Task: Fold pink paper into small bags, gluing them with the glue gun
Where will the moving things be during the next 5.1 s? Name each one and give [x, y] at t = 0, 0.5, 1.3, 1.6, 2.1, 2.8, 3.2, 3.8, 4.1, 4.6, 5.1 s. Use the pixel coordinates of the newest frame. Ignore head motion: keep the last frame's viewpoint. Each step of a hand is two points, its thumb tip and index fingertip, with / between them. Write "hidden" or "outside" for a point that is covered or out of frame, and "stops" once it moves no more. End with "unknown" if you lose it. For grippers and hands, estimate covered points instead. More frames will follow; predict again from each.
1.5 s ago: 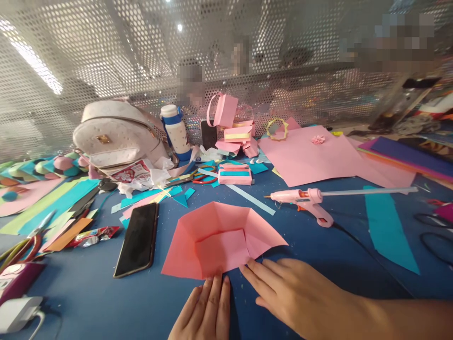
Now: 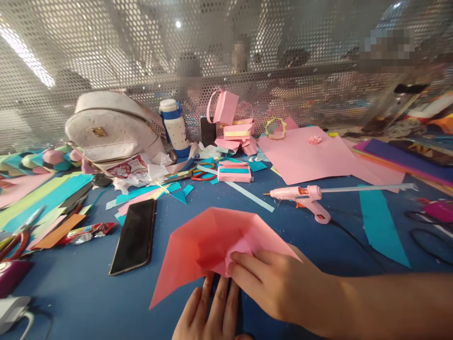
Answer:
creased pink paper sheet: [219, 244] [225, 260] [224, 233] [224, 237] [223, 230] [224, 230] [223, 223] [220, 224] [218, 218] stops
right hand: [245, 270]/[237, 274] [264, 310]/[243, 288] [252, 280]/[242, 273] [246, 290]/[235, 270] [240, 280]/[228, 260] [232, 297]/[232, 253] [235, 278]/[229, 251] [233, 260]/[223, 244] [226, 238]/[219, 238] [226, 242]/[220, 241] [227, 251]/[226, 250]

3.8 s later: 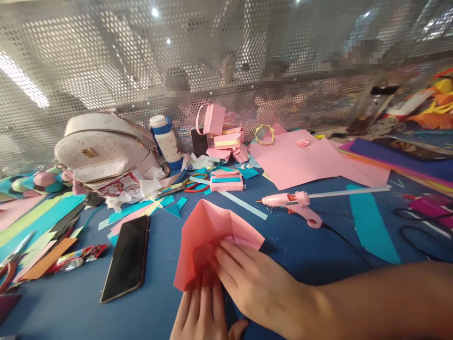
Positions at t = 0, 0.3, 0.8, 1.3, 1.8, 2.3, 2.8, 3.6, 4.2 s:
creased pink paper sheet: [211, 238] [209, 232] [211, 230] [212, 232] [209, 237] [211, 235] [213, 243] [214, 242] [203, 230]
left hand: [240, 310]/[219, 270] [235, 313]/[219, 276] [231, 314]/[219, 278] [233, 311]/[218, 277] [231, 307]/[215, 278] [231, 302]/[218, 275] [227, 311]/[213, 283] [234, 307]/[219, 270] [189, 270]/[202, 254]
right hand: [225, 276]/[214, 259] [217, 253]/[210, 253] [218, 257]/[211, 256] [219, 266]/[218, 265] [213, 258]/[213, 263] [218, 273]/[213, 272] [221, 279]/[218, 280] [230, 283]/[218, 270] [228, 286]/[217, 275]

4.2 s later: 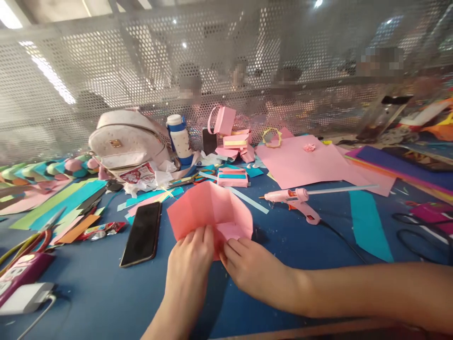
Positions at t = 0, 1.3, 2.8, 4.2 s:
creased pink paper sheet: [211, 213] [209, 217] [219, 218] [212, 187]
left hand: [198, 243]/[208, 233] [213, 254]/[220, 249] [190, 264]/[176, 247] [188, 197]/[185, 199]
right hand: [229, 261]/[221, 253] [234, 271]/[227, 262] [233, 258]/[226, 249] [193, 234]/[185, 208]

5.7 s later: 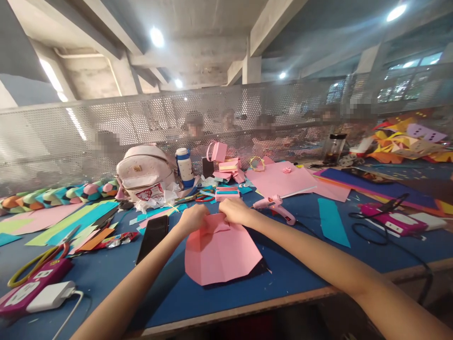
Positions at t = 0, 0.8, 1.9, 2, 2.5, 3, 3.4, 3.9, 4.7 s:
creased pink paper sheet: [222, 250] [221, 254] [217, 257] [217, 258] [219, 251] [221, 253] [216, 233] [224, 247] [227, 254]
left hand: [204, 224]/[209, 217] [196, 223]/[204, 220] [199, 224]/[207, 223] [198, 224]/[206, 223] [198, 223]/[203, 224] [196, 222]/[202, 221] [200, 216]/[196, 223] [204, 219]/[199, 226] [209, 208]/[213, 211]
right hand: [227, 218]/[224, 215] [224, 219]/[221, 221] [226, 220]/[223, 220] [229, 220]/[225, 221] [225, 215]/[223, 216] [228, 213]/[224, 216] [224, 207]/[223, 211] [221, 210]/[217, 213] [221, 219]/[222, 218]

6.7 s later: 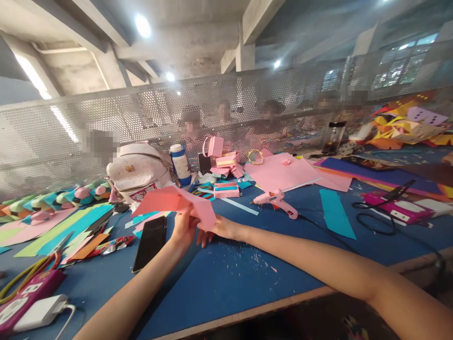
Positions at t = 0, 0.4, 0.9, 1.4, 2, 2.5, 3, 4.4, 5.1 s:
creased pink paper sheet: [177, 203] [212, 220] [220, 266] [227, 266] [224, 270] [223, 268] [229, 260] [233, 260] [230, 265]
right hand: [197, 225]/[193, 234] [218, 198]/[210, 197] [224, 219]/[221, 220] [224, 222]/[220, 225] [230, 220]/[227, 225] [229, 219]/[226, 223] [220, 215]/[217, 213] [221, 226]/[222, 229] [223, 222]/[221, 222]

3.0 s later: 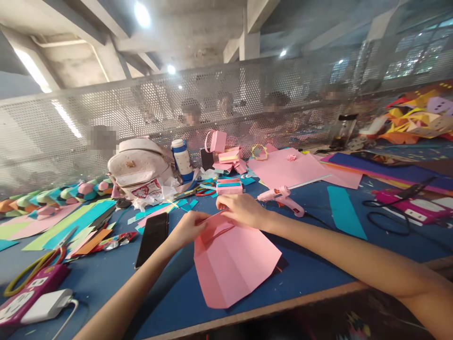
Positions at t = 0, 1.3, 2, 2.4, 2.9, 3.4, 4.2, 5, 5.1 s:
left hand: [210, 223]/[216, 226] [207, 234]/[217, 227] [203, 223]/[211, 220] [203, 223]/[209, 222] [210, 230]/[215, 217] [209, 223]/[212, 223] [211, 221]/[210, 223] [196, 227]/[204, 225] [197, 227]/[204, 226]
right hand: [223, 212]/[220, 211] [224, 224]/[225, 228] [226, 220]/[224, 220] [231, 215]/[227, 216] [231, 216]/[229, 216] [228, 229]/[226, 218] [221, 222]/[219, 220] [230, 216]/[227, 218] [232, 217]/[228, 218]

